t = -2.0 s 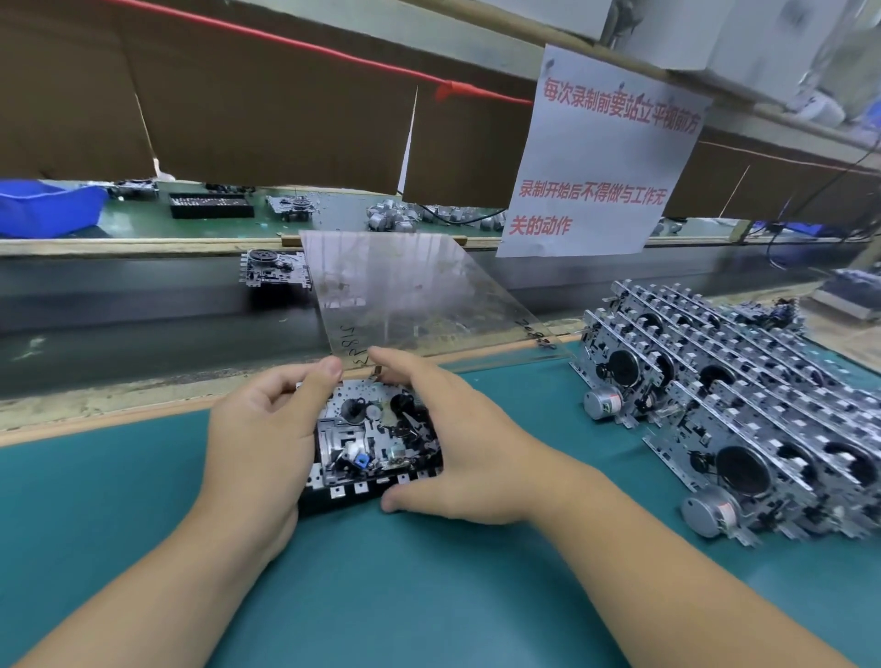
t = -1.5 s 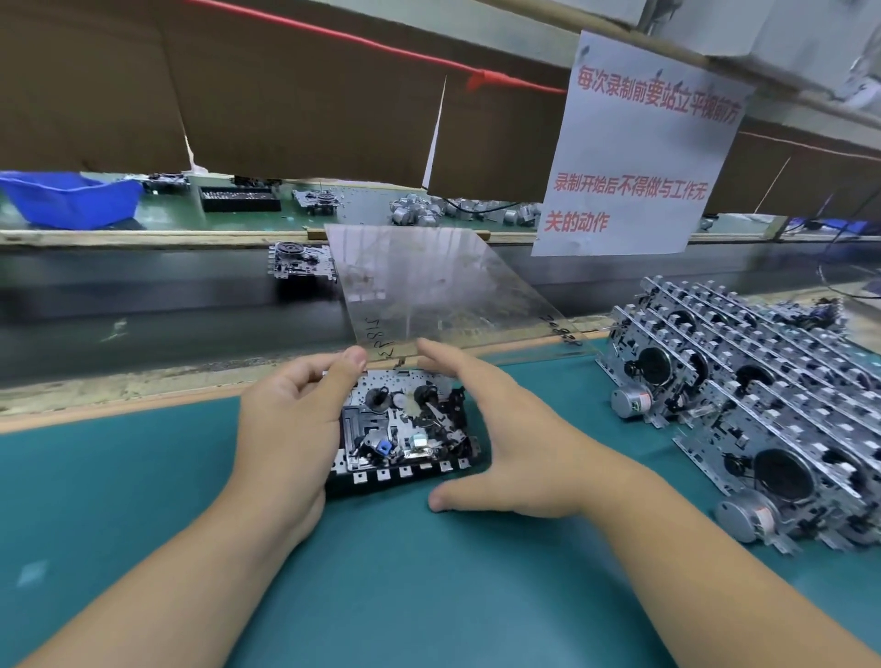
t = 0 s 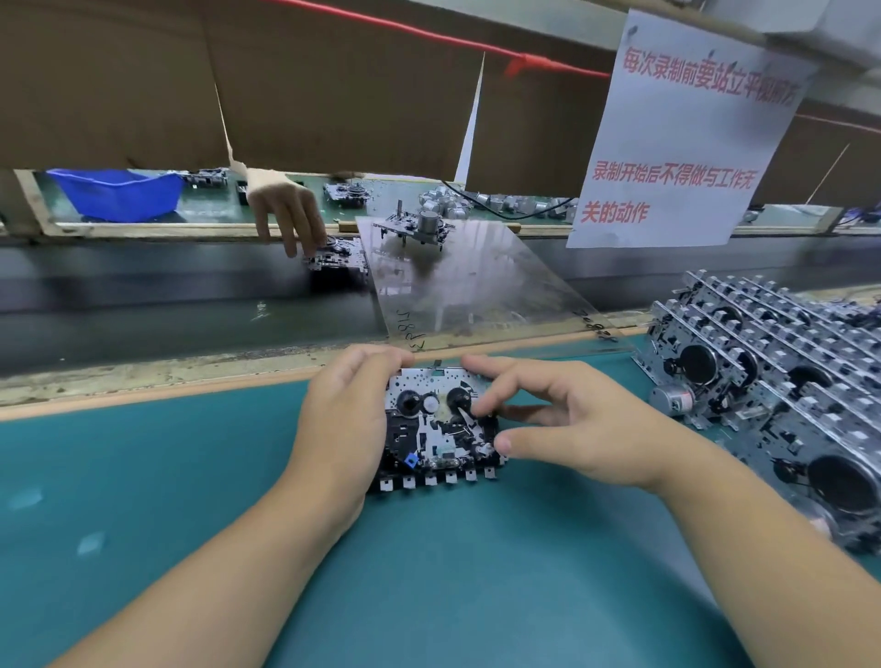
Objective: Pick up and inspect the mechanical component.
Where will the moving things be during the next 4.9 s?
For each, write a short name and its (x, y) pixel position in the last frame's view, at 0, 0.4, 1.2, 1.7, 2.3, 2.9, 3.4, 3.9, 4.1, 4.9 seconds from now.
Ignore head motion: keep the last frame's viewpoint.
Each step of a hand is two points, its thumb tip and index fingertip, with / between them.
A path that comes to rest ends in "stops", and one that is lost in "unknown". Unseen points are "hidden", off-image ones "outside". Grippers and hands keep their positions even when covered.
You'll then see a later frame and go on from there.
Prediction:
metal cassette mechanism: (434, 427) (432, 426) (471, 418) (465, 414) (458, 410) (538, 389) outside outside outside outside
left hand: (405, 349)/(421, 356) (412, 383)/(421, 357) (415, 382)/(432, 368) unknown
right hand: (493, 446)/(475, 417) (489, 446)/(470, 395) (467, 443)/(483, 468) (78, 527)/(90, 521) (425, 497)/(414, 389) (535, 408)/(544, 376) outside outside outside (393, 240)/(413, 218)

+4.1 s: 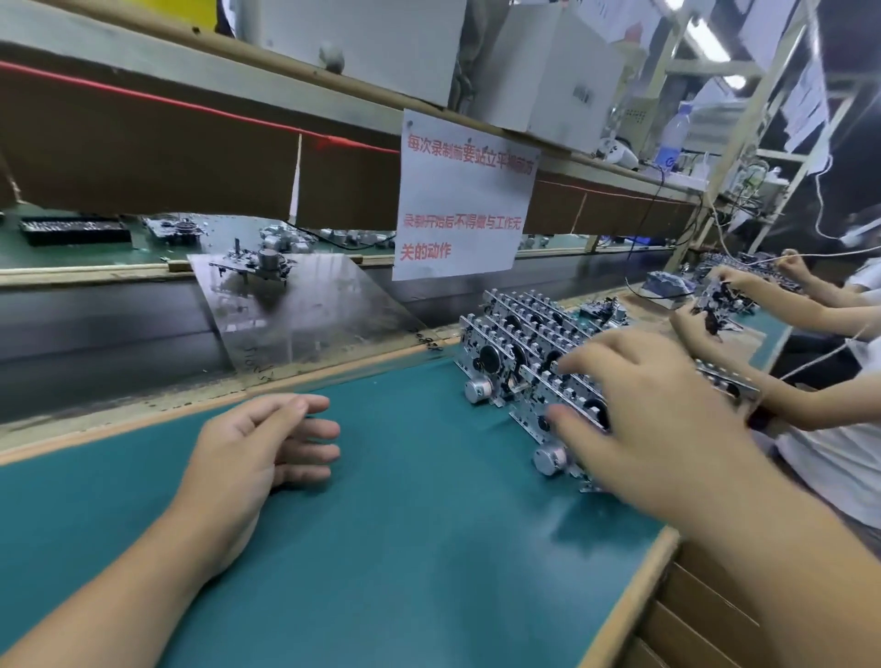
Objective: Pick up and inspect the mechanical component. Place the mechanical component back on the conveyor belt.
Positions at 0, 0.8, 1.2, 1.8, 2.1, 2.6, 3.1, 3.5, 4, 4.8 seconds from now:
metal cassette mechanism: (253, 264) (247, 260) (260, 257) (242, 418) (251, 425) (266, 440) (270, 441) (253, 421) (257, 422) (259, 427)
left hand: (291, 401)/(316, 404) (178, 367)/(193, 373) (180, 372)/(199, 369) (200, 370)/(183, 346) (230, 380)/(222, 359) (248, 376)/(248, 375) (253, 382)/(255, 386) (207, 371)/(209, 377) (210, 363)/(212, 368) (219, 366)/(219, 365)
right hand: (549, 412)/(559, 376) (233, 278)/(253, 256) (254, 269)/(263, 254) (224, 434)/(265, 345) (222, 481)/(250, 354) (220, 517)/(249, 382) (231, 513)/(245, 396) (250, 492)/(257, 400) (263, 470)/(262, 424) (254, 474)/(254, 353)

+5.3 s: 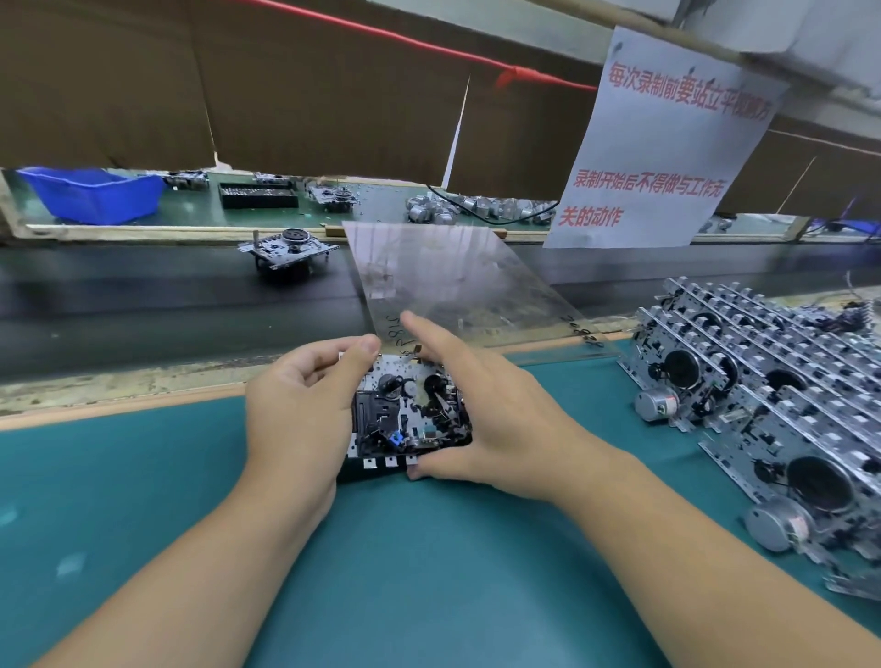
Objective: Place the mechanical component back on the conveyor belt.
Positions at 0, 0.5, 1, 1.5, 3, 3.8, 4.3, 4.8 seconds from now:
left hand: (370, 338)/(371, 337) (365, 338)/(368, 345) (360, 339)/(365, 345) (361, 340)/(374, 344) (352, 359)/(382, 342) (348, 353)/(367, 336) (349, 352)/(365, 337) (367, 349)/(383, 333)
right hand: (405, 475)/(404, 313) (433, 457)/(422, 331) (440, 451)/(420, 335) (440, 441)/(437, 382) (404, 486)/(422, 345) (383, 479)/(393, 373) (398, 465)/(412, 407) (402, 462)/(409, 358)

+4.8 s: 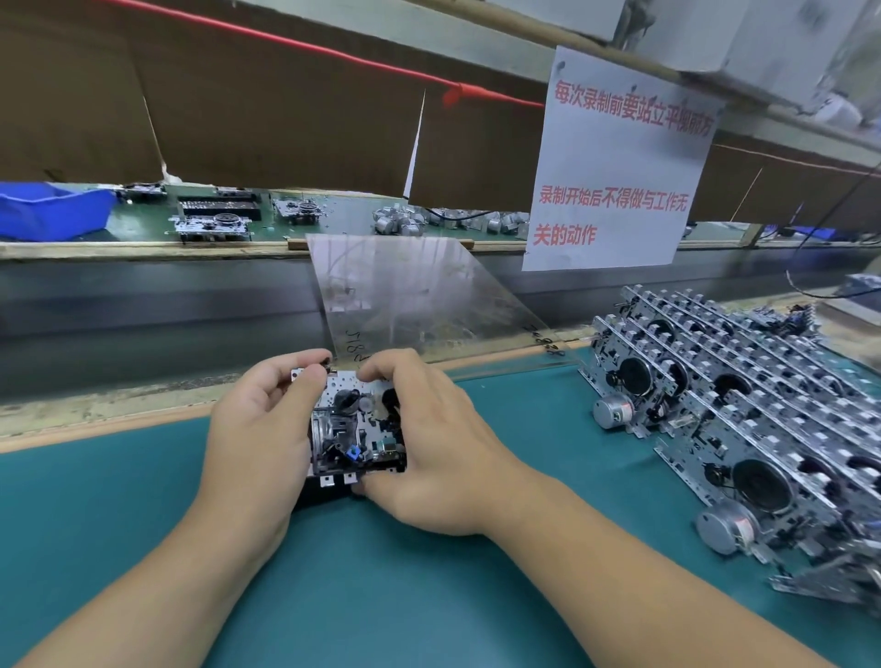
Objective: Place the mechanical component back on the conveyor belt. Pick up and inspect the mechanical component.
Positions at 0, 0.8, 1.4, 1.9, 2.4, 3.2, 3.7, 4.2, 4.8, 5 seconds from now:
metal cassette mechanism: (358, 427) (361, 427) (356, 428) (361, 427) (358, 435) (362, 438) (279, 521) (272, 497) (282, 504) (291, 502)
left hand: (316, 368)/(332, 351) (309, 364)/(327, 349) (305, 366)/(321, 352) (305, 365)/(320, 352) (314, 367)/(335, 355) (325, 402)/(342, 364) (232, 492)/(232, 434) (263, 457)/(244, 409) (241, 490)/(256, 417) (244, 486)/(271, 421)
right hand: (352, 483)/(358, 376) (378, 495)/(369, 345) (379, 488)/(371, 351) (400, 485)/(378, 352) (398, 474)/(385, 394) (394, 482)/(379, 388) (337, 554)/(298, 442) (330, 541)/(322, 476) (312, 536)/(344, 505) (314, 527)/(355, 521)

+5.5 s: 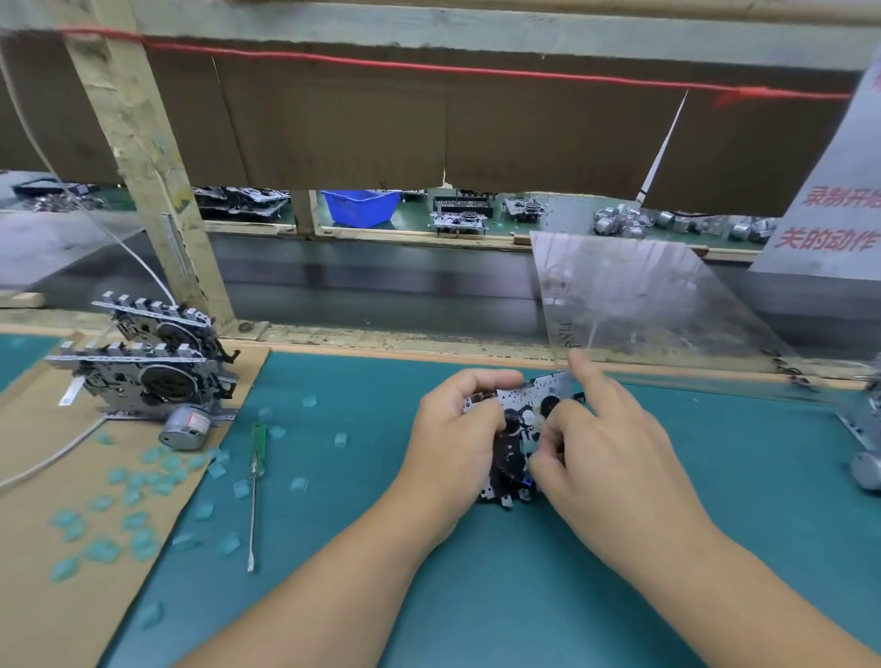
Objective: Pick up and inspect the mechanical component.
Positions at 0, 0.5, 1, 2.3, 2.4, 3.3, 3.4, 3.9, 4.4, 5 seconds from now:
metal cassette mechanism: (526, 434) (530, 437) (538, 413) (653, 422) (643, 419) (633, 419) (633, 419) (634, 418) (635, 418) (577, 446)
left hand: (498, 420)/(528, 379) (496, 417)/(525, 382) (481, 406)/(510, 390) (529, 463)/(580, 463) (523, 463)/(579, 466) (250, 533)/(234, 434) (231, 534)/(234, 433) (208, 535)/(224, 513) (166, 517)/(209, 498) (161, 509)/(208, 469)
right hand: (540, 440)/(549, 446) (562, 450)/(553, 441) (543, 476)/(530, 370) (654, 421)/(629, 379) (630, 429)/(616, 372) (635, 411)/(629, 380) (635, 409)/(630, 379) (634, 403)/(628, 377) (632, 402)/(624, 377) (571, 452)/(562, 388)

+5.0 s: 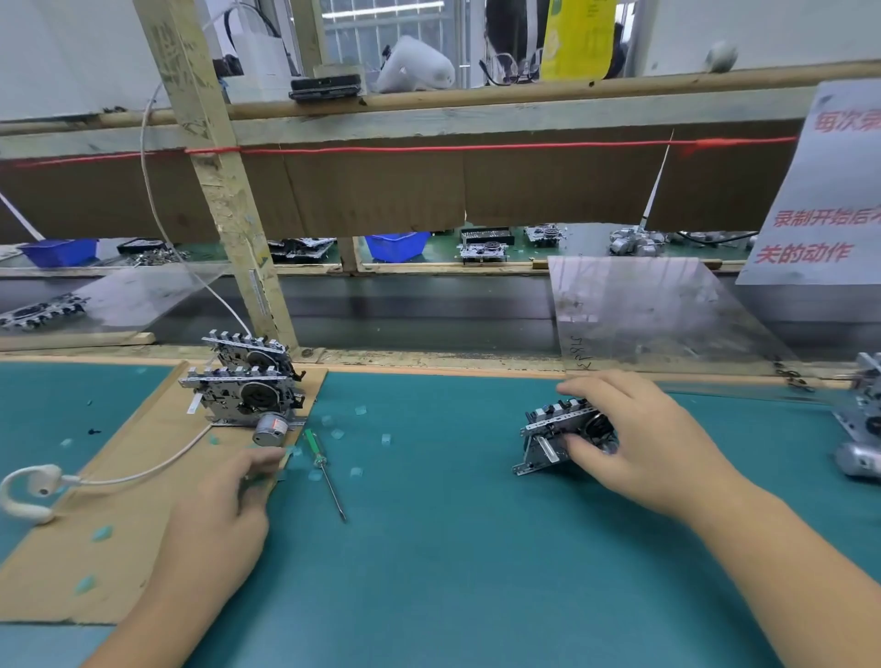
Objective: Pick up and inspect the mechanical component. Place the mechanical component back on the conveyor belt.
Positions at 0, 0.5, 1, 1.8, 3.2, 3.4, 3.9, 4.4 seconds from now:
metal cassette mechanism: (575, 438) (573, 432) (573, 431) (607, 392) (625, 418) (625, 413) stops
left hand: (259, 488)/(291, 458) (285, 490)/(297, 465) (245, 494)/(280, 486) (549, 348)/(566, 337) (615, 369)/(614, 371) (618, 370)/(614, 376) (598, 357)/(594, 369) (600, 355)/(596, 368)
right hand: (570, 444)/(561, 392) (574, 440)/(563, 392) (568, 437)/(567, 380) (605, 382)/(614, 372) (579, 458)/(611, 367) (585, 455)/(610, 369) (602, 450)/(621, 391) (602, 456)/(620, 388)

